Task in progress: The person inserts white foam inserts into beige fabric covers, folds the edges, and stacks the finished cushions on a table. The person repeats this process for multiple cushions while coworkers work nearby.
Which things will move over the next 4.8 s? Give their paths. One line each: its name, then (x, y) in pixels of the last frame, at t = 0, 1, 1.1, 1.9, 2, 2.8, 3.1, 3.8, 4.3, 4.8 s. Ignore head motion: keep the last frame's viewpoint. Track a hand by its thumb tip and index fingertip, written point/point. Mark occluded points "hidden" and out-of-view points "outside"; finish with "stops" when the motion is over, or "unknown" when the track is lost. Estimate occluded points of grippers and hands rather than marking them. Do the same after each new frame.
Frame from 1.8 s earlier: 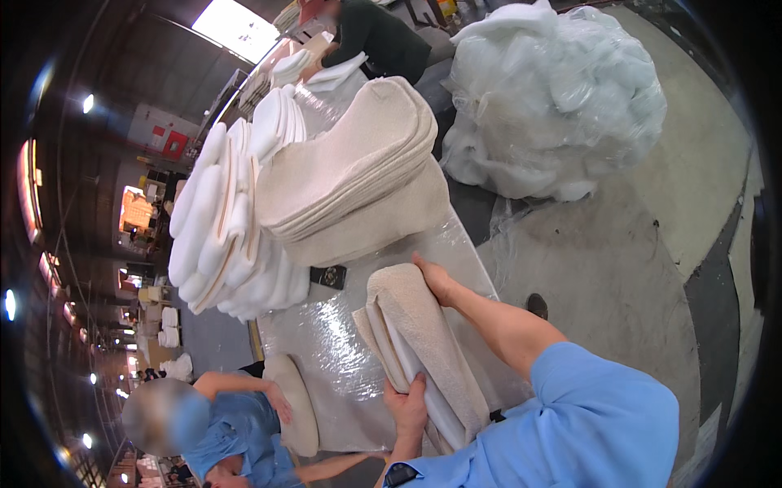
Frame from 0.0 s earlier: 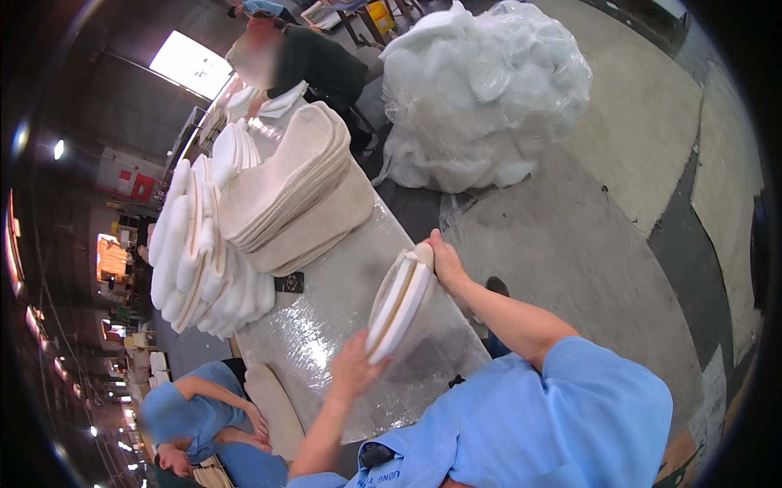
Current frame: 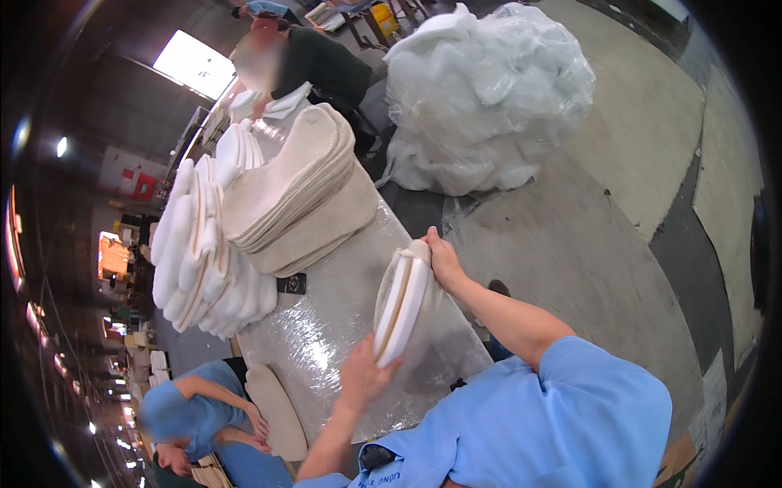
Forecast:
beige fabric cover with white foam insert: (402, 305) (396, 324) (403, 318) (391, 312) (387, 311) (358, 316) (359, 314) (359, 301) (348, 300) (362, 298)
left hand: (397, 360)/(370, 334) (340, 283)/(343, 283) (336, 278)/(338, 279) (328, 275)/(332, 277) (327, 275)/(331, 276) (315, 273)/(310, 274) (305, 292)/(313, 285) (337, 266)/(353, 267) (316, 267)/(337, 258) (340, 263)/(359, 262)
right hand: (430, 229)/(412, 250) (335, 268)/(326, 256) (331, 262)/(326, 253) (331, 260)/(333, 261) (333, 259)/(334, 260) (323, 278)/(308, 276) (328, 280)/(317, 282) (342, 279)/(329, 281) (341, 279)/(328, 280) (348, 278)/(332, 277)

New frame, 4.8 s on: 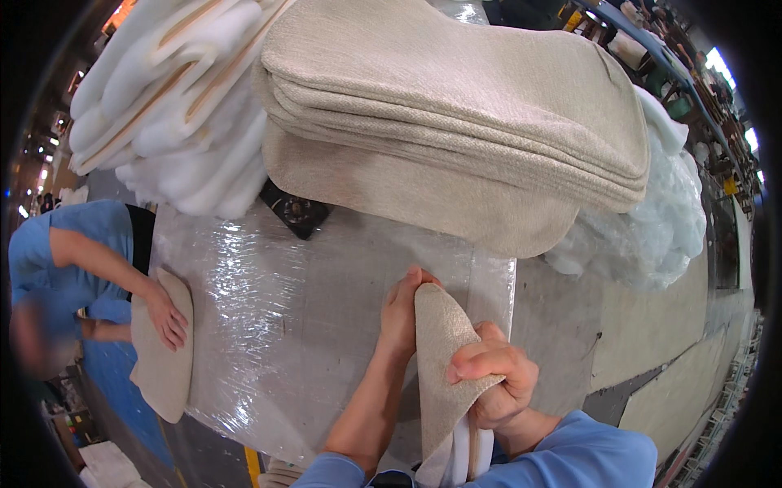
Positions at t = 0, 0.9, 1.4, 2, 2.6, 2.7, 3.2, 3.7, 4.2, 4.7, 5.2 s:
beige fabric cover with white foam insert: (450, 396) (441, 422) (426, 400) (427, 414) (441, 415) (442, 416) (445, 421) (435, 412) (436, 414) (395, 390) (401, 404)
left hand: (409, 266)/(438, 288) (408, 282)/(424, 302) (344, 228)/(364, 230) (367, 223)/(380, 224) (394, 324)/(391, 308) (398, 324)/(395, 310) (407, 339)/(397, 331) (359, 248)/(390, 249) (410, 286)/(424, 294) (312, 269)/(331, 284) (273, 435)/(279, 424)
right hand: (467, 372)/(457, 371) (425, 351)/(408, 348) (416, 184)/(363, 199) (426, 270)/(389, 206) (414, 312)/(418, 300) (414, 315)/(420, 308) (407, 333)/(411, 323) (400, 332)/(396, 327) (409, 343)/(405, 347) (462, 406)/(459, 361) (544, 317)/(507, 321)

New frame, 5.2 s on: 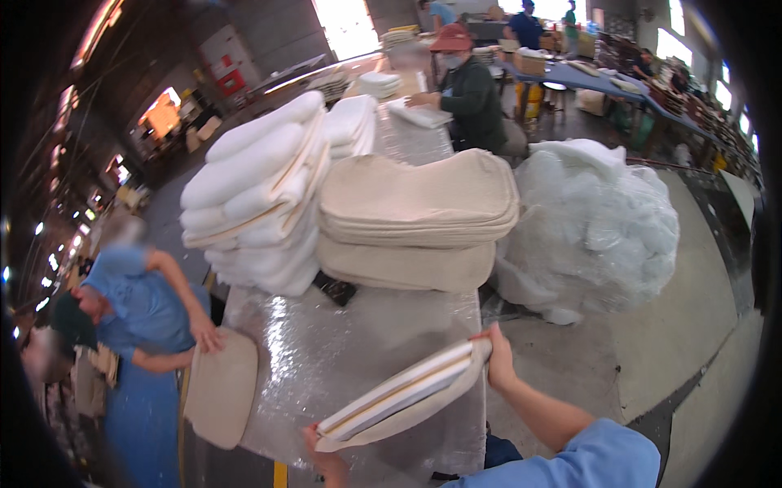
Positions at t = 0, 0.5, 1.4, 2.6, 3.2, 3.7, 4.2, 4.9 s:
beige fabric cover with white foam insert: (406, 394) (412, 394) (421, 385) (406, 385) (411, 385) (406, 378) (402, 372) (466, 401)
left hand: (314, 425)/(319, 421) (444, 473)/(400, 454) (380, 314)/(373, 300) (365, 322)/(365, 314) (372, 334)/(382, 324) (370, 350)/(380, 333) (381, 347)/(385, 334) (412, 466)/(411, 467)
right hand: (497, 325)/(475, 336) (396, 271)/(392, 292) (390, 318)/(391, 321) (369, 295)/(364, 317) (369, 296)/(362, 320) (377, 294)/(366, 325) (368, 307)/(360, 317) (497, 308)/(484, 312)

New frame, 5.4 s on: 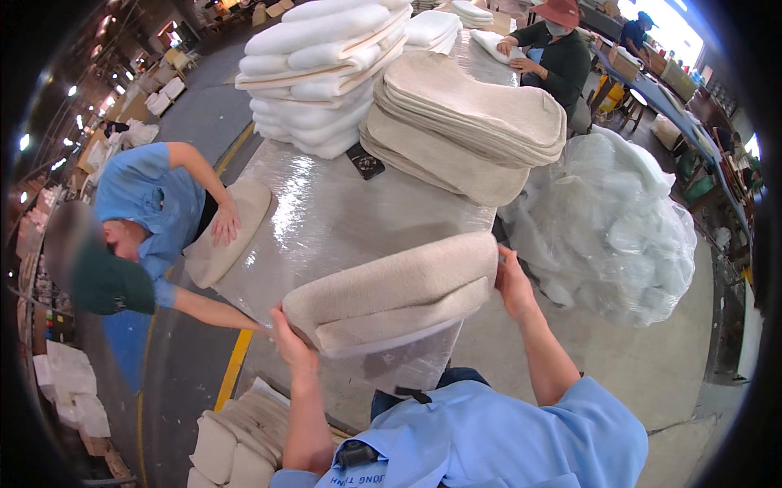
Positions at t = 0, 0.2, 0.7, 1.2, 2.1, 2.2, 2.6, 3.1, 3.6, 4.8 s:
beige fabric cover with white foam insert: (391, 296) (395, 305) (402, 322) (413, 339) (418, 340) (418, 342) (406, 340) (415, 345) (411, 333) (415, 339)
left hand: (267, 310)/(289, 297) (276, 297)/(298, 294) (311, 324)/(323, 322) (395, 312)/(381, 310) (426, 300)/(419, 299) (423, 294)/(416, 293) (409, 290)/(398, 293) (398, 288)/(389, 293) (371, 291)/(360, 290) (329, 326)/(315, 326)
right hand: (509, 249)/(488, 249) (500, 239)/(472, 246) (488, 285)/(476, 273) (464, 309)/(469, 298) (465, 314)/(475, 304) (467, 317)/(475, 309) (412, 297)/(419, 294) (411, 288)/(418, 293) (425, 288)/(427, 288) (453, 323)/(477, 340)

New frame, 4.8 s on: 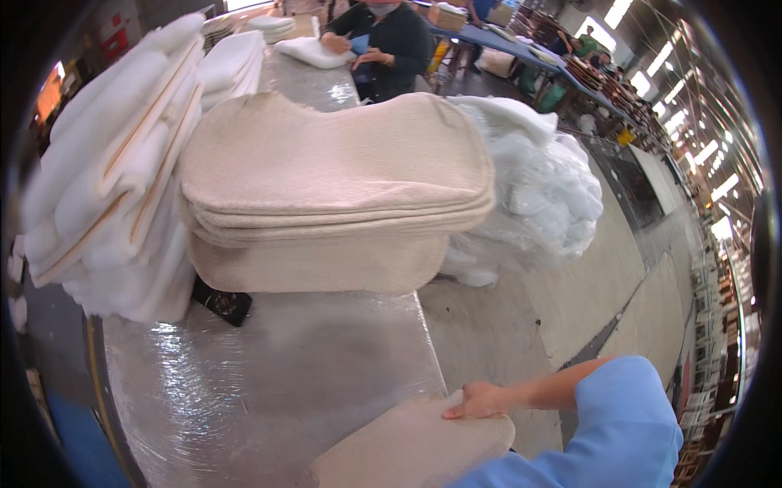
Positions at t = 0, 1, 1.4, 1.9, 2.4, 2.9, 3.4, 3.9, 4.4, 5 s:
beige fabric cover with white foam insert: (413, 449) (369, 437) (373, 440) (370, 437) (372, 442) (368, 445) (359, 452) (360, 454) (365, 452) (359, 438)
left hand: outside (208, 358)/(237, 349) (240, 361)/(266, 340) (278, 376)/(278, 370) (269, 378)/(270, 385) (229, 344)/(243, 343) (269, 349)/(289, 361) (261, 367)/(286, 362) (278, 371)/(308, 360) (250, 359)/(286, 344)
right hand: (442, 418)/(465, 404) (459, 481)/(451, 424) (324, 389)/(293, 351) (287, 351)/(276, 339) (284, 358)/(271, 351) (276, 379)/(268, 376) (285, 408)/(283, 407) (288, 411)/(287, 410) (297, 424)/(297, 419) (297, 403)/(296, 402)

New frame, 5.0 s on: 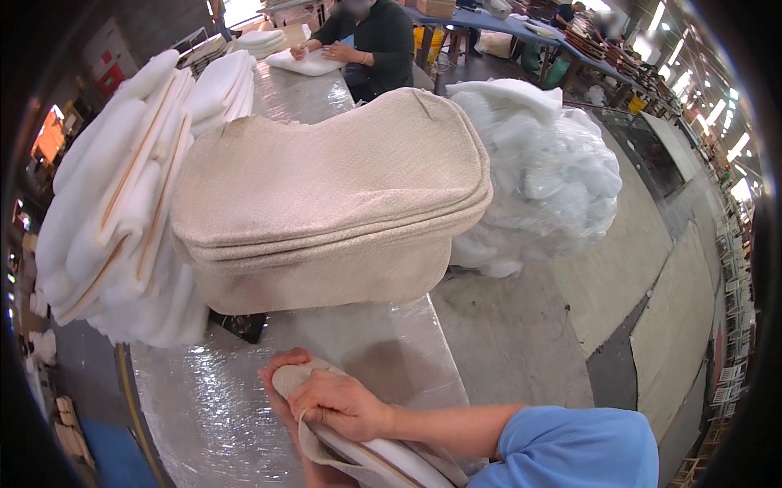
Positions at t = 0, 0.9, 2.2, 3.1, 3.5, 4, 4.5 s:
beige fabric cover with white foam insert: (367, 449) (359, 447) (394, 440) (399, 436) (406, 435) (402, 443) (405, 437)
left hand: (260, 376)/(294, 360) outside (348, 363)/(341, 337) (348, 356)/(342, 345) (356, 359)/(343, 349) (347, 361)/(338, 336) (343, 353)/(337, 341)
right hand: (302, 418)/(302, 416) (444, 350)/(419, 354) (369, 330)/(369, 343) (359, 328)/(351, 340) (355, 334)/(360, 352) (357, 335)/(368, 355) (348, 352)/(361, 361)

